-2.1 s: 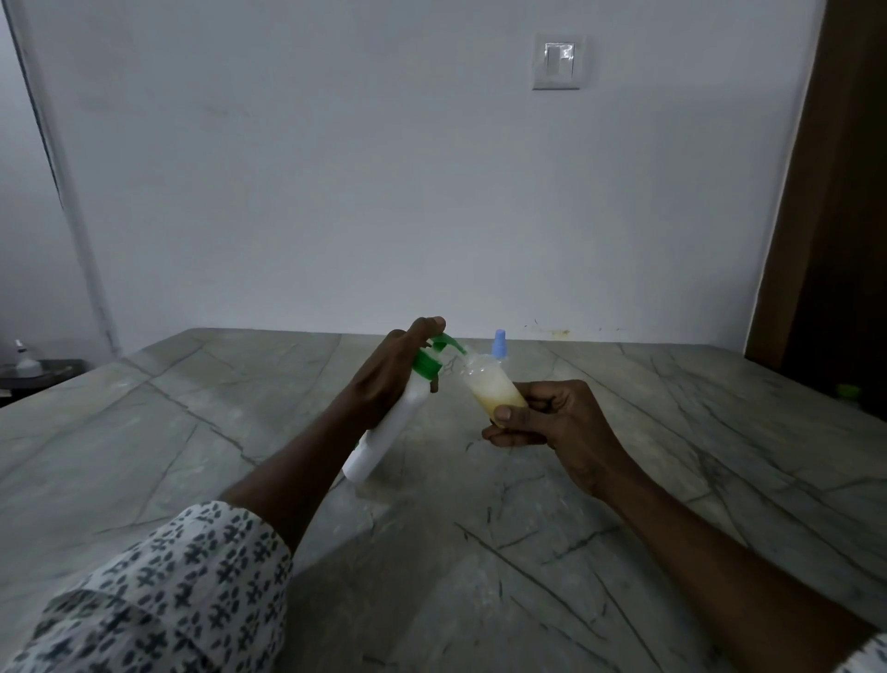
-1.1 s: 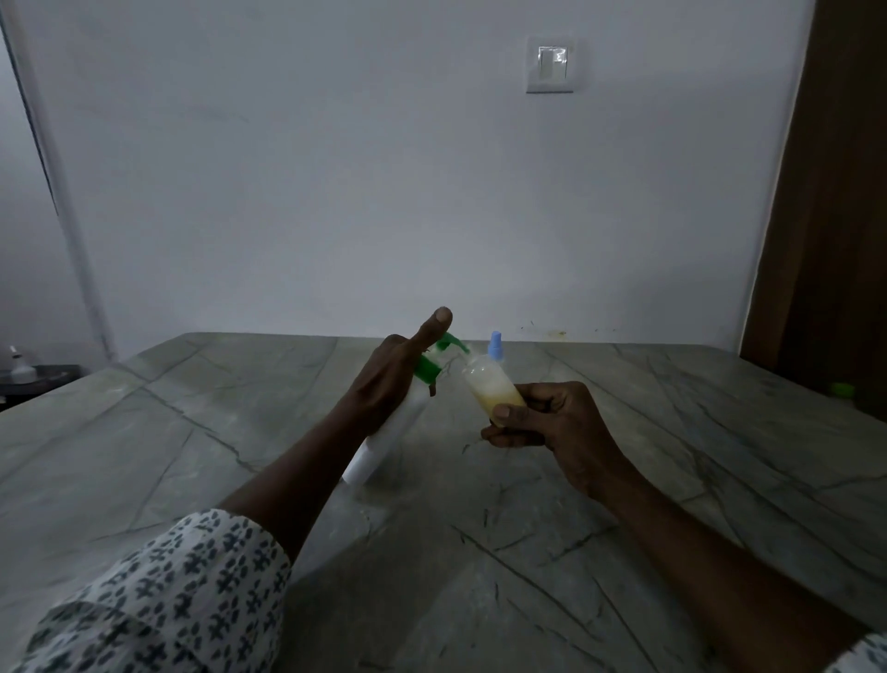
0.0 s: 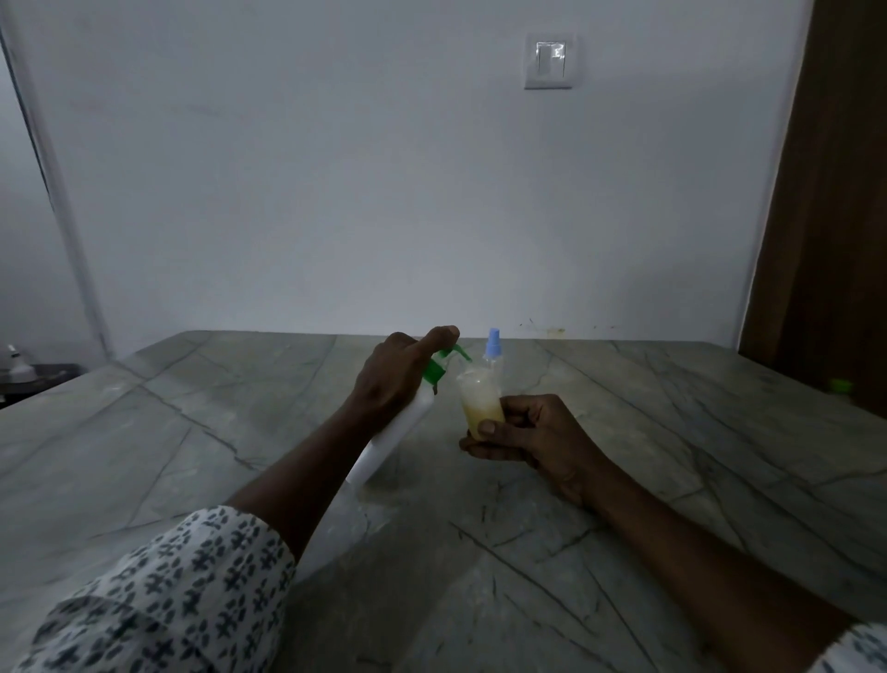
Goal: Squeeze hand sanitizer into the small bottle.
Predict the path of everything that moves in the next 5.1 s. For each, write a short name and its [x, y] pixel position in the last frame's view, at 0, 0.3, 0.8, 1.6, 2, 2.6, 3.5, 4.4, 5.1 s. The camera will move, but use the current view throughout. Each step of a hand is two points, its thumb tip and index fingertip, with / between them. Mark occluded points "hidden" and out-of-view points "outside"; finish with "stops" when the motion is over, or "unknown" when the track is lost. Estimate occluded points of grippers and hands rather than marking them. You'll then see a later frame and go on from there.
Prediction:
small bottle with yellow liquid: [481, 401] [486, 393] [495, 384] [491, 386] [491, 387] [487, 394] stops
left hand: [455, 326]/[453, 368] [437, 318]/[458, 348] [444, 321]/[446, 363] [442, 324]/[448, 368] [439, 315]/[447, 369] [428, 324]/[448, 348] [434, 322]/[442, 362] [447, 322]/[426, 373] [439, 327]/[424, 369]
right hand: [481, 427]/[470, 411] [486, 421]/[481, 396] [499, 406]/[497, 383] [492, 408]/[490, 391] [493, 409]/[492, 387] [490, 421]/[489, 394] [489, 419]/[488, 391] [486, 413]/[488, 392] [486, 418]/[486, 398]

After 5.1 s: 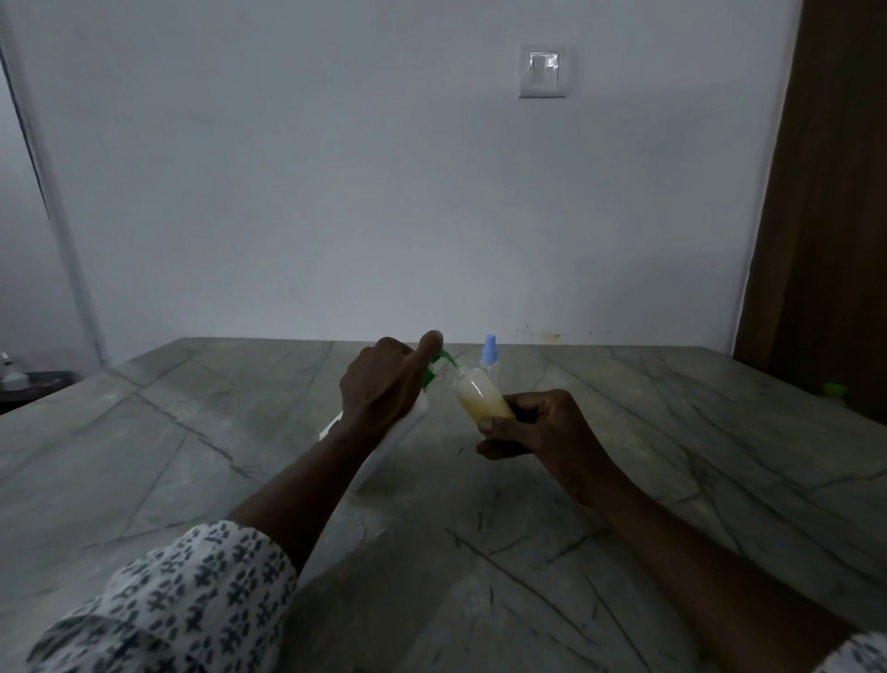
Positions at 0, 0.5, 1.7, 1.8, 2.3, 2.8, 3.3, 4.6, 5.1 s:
left hand: [436, 333]/[421, 375] [435, 335]/[427, 373] [444, 324]/[445, 385] [438, 319]/[440, 381] [447, 324]/[445, 376] [439, 338]/[436, 370] [454, 336]/[410, 389] [444, 323]/[414, 381] [432, 331]/[416, 379]
right hand: [483, 423]/[483, 404] [482, 426]/[482, 404] [476, 425]/[472, 404] [478, 415]/[472, 402] [471, 419]/[460, 413] [487, 434]/[485, 416] [485, 424]/[487, 414] [479, 424]/[481, 410] [477, 429]/[479, 408]

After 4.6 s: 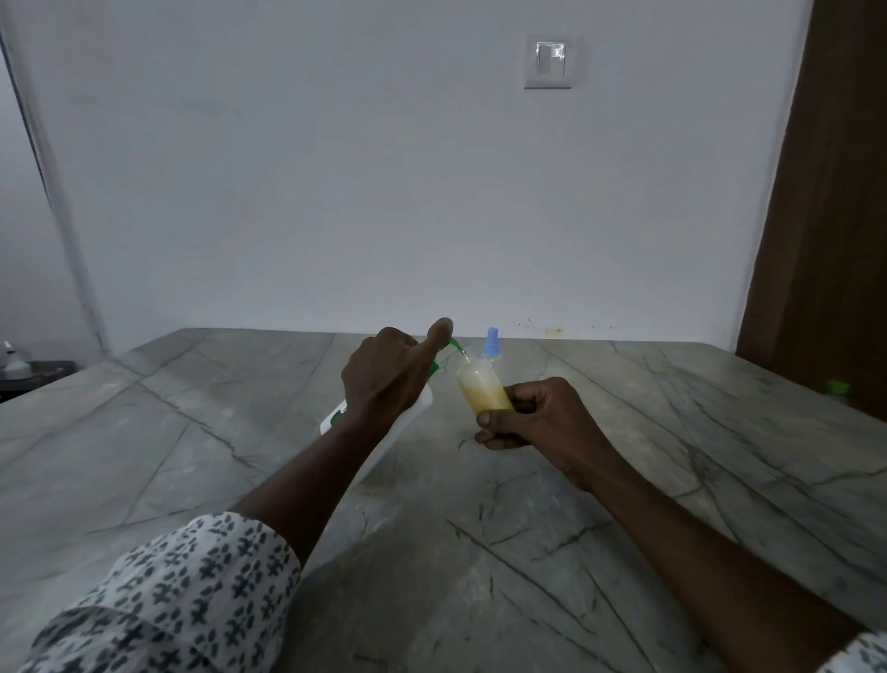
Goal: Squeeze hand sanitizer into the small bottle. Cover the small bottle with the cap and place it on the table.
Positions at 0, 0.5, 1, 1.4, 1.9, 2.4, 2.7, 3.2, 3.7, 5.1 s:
white pump bottle with green top: [399, 423] [400, 424] [387, 402] [381, 396] stops
small bottle with yellow liquid: [485, 393] [483, 395] [480, 384] [476, 390] [491, 382] [500, 386] [496, 392] [480, 408] [479, 422] [482, 425]
white spray cap: hidden hidden hidden hidden hidden [499, 429] [502, 428] [506, 427] [510, 427] [494, 347]
left hand: [447, 317]/[415, 374] [434, 325]/[417, 372] [389, 297]/[413, 347] [361, 295]/[418, 349] [401, 434]/[408, 375] [358, 309]/[327, 255] [469, 362]/[452, 380] [500, 415]/[475, 414] [500, 430]/[465, 434] [502, 434]/[469, 412]
right hand: [480, 418]/[482, 404] [478, 422]/[481, 402] [471, 417]/[475, 394] [465, 423]/[471, 397] [484, 412]/[486, 393] [490, 412]/[492, 398] [487, 418]/[495, 408] [467, 447]/[480, 418] [529, 433]/[509, 403] [492, 367]/[494, 341]

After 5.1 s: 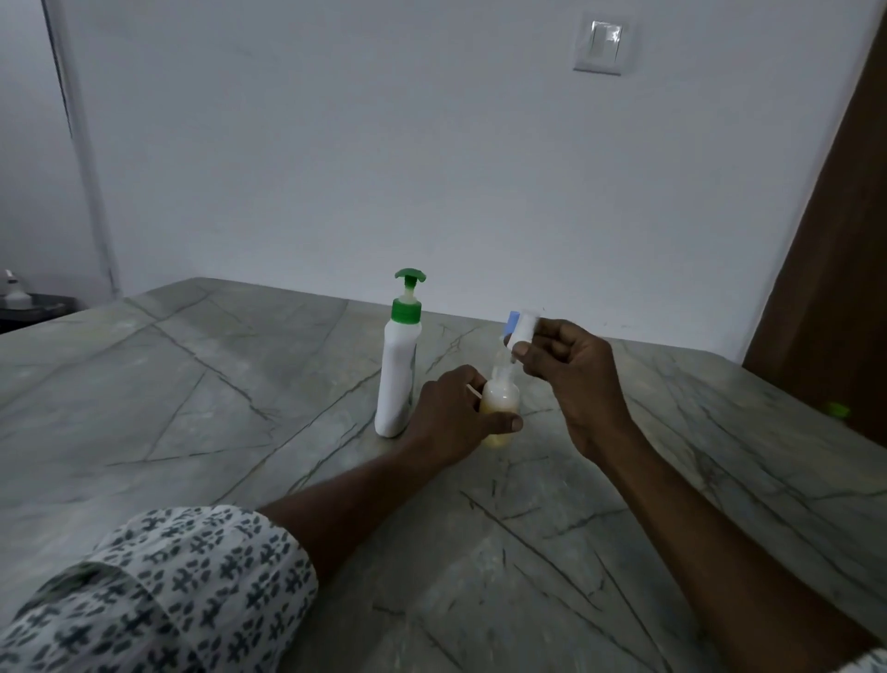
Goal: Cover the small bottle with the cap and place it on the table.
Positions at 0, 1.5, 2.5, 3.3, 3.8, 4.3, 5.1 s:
small bottle with yellow liquid: [500, 405] [499, 410] [502, 410] [502, 409] [503, 408] [577, 349] [571, 368]
white spray cap: [524, 330] [508, 364] [509, 362] [508, 361] [512, 361] [590, 307] [580, 330]
left hand: [520, 416]/[488, 391] [519, 415]/[487, 389] [522, 417]/[488, 389] [525, 416]/[489, 390] [531, 421]/[492, 386] [486, 409]/[488, 382] [496, 407]/[497, 388]
right hand: [519, 349]/[523, 324] [497, 378]/[511, 376] [509, 369]/[509, 353] [510, 372]/[512, 351] [507, 374]/[512, 362] [583, 318]/[601, 338] [567, 344]/[587, 357]

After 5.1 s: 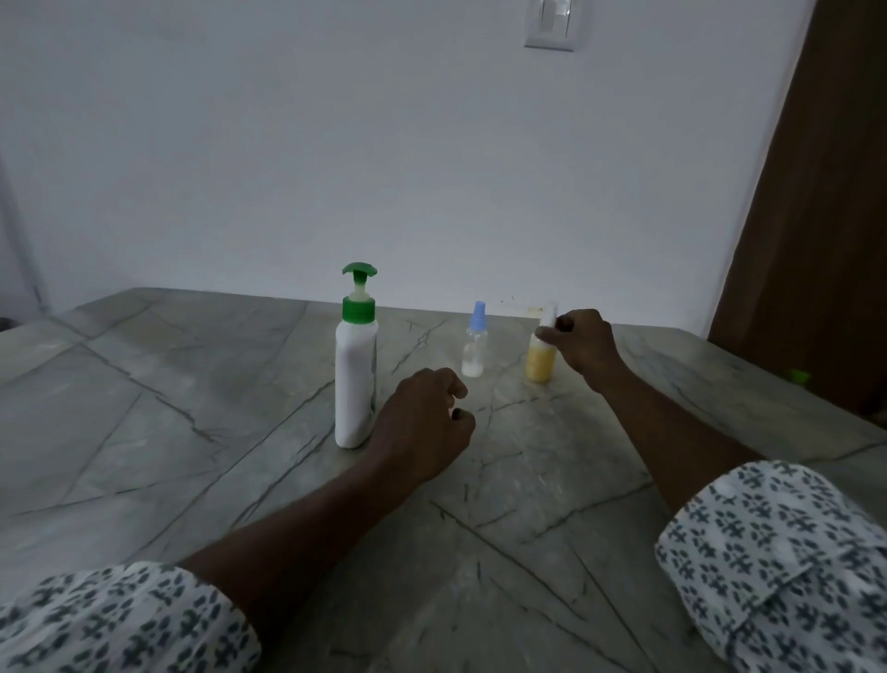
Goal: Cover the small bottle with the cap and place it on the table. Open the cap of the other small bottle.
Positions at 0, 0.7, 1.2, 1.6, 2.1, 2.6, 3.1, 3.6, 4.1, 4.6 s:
small clear empty bottle: [474, 354] [469, 351] [494, 410] [484, 420] [487, 422] [485, 422] stops
blue spray cap with tube: [478, 316] [473, 312] [498, 361] [489, 368] [490, 363] [489, 364] [488, 364] [491, 358] [589, 259] [508, 399]
left hand: [465, 405]/[465, 385] [463, 393]/[457, 374] [487, 429]/[461, 375] [497, 429]/[467, 408] [498, 437]/[469, 419] [499, 435]/[471, 413] [499, 435]/[469, 413] [497, 436]/[469, 414] [498, 434]/[473, 409] [498, 435]/[465, 415]
right hand: [536, 332]/[557, 343] [465, 345]/[483, 347] [479, 406]/[508, 407] [478, 388]/[496, 382] [477, 378]/[482, 353] [475, 375]/[490, 357] [473, 377]/[495, 377] [486, 366]/[488, 369] [582, 273]/[570, 263] [512, 399]/[502, 387]

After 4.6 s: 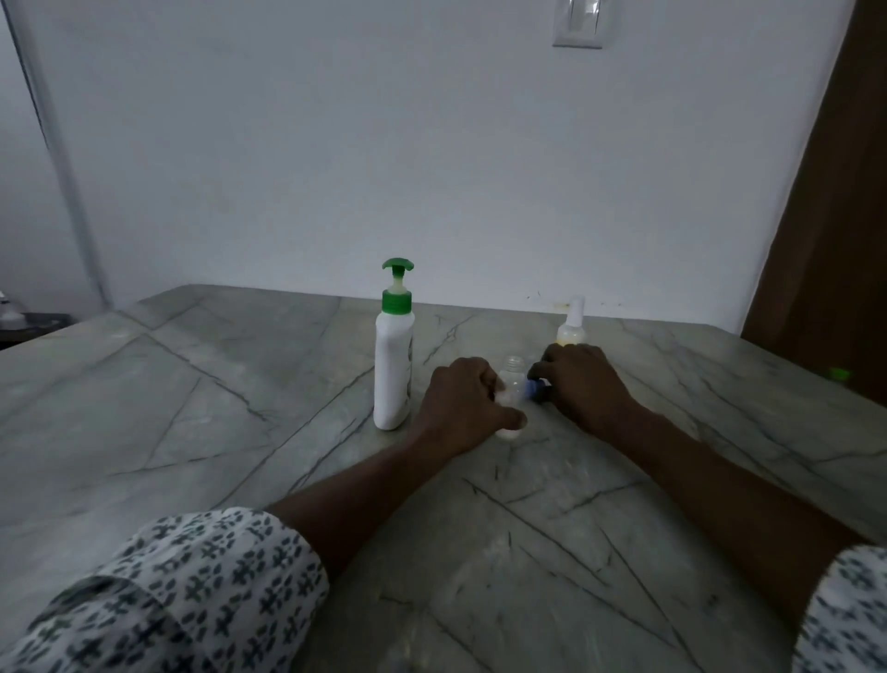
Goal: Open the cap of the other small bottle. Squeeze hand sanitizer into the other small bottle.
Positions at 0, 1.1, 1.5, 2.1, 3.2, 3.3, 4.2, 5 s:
white pump bottle with green top: [394, 352] [394, 352] [394, 352] [394, 352] [394, 352] [394, 352] [401, 363] [420, 369]
small clear empty bottle: [511, 400] [510, 399] [511, 399] [511, 398] [508, 399] [508, 398] [509, 389] [466, 267]
left hand: [526, 420]/[495, 400] [526, 415]/[498, 386] [525, 414]/[496, 388] [522, 413]/[493, 384] [403, 255]/[360, 227] [401, 257]/[376, 240] [384, 255]/[430, 306] [447, 351]/[457, 324]
right hand: [539, 389]/[530, 377] [562, 370]/[549, 345] [537, 400]/[534, 379] [535, 400]/[523, 366] [507, 413]/[516, 376] [501, 419]/[520, 398] [501, 394]/[512, 395] [413, 276]/[427, 275]

